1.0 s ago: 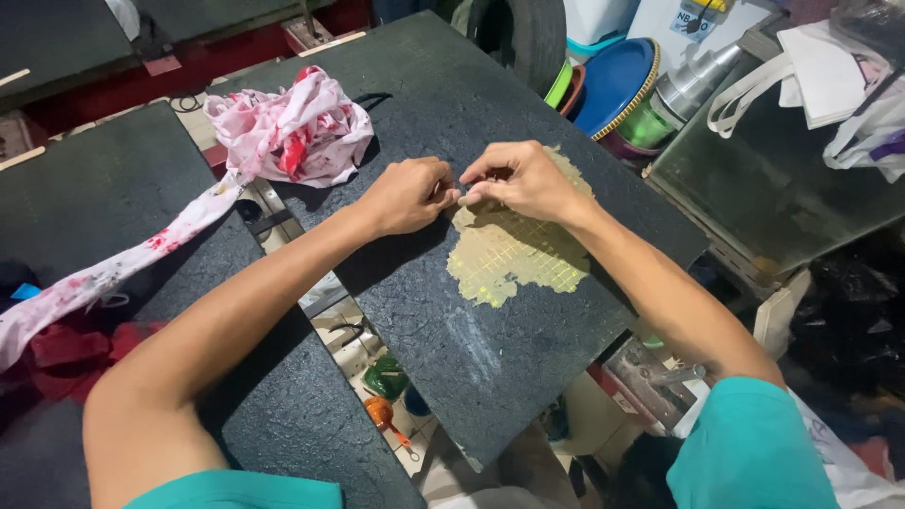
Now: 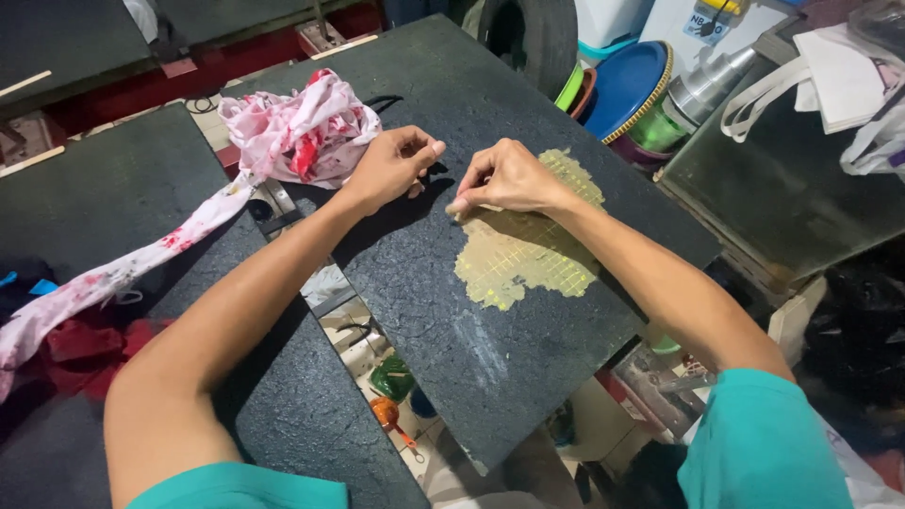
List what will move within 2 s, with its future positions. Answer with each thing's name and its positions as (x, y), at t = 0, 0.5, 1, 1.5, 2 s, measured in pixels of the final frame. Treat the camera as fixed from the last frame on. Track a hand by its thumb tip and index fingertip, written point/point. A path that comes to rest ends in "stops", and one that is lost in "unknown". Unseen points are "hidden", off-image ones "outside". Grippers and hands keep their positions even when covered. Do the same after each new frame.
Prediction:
right hand: (454, 213)/(455, 196) (459, 211)/(461, 200) (454, 205)/(460, 197) (457, 210)/(445, 175) (456, 216)/(454, 196)

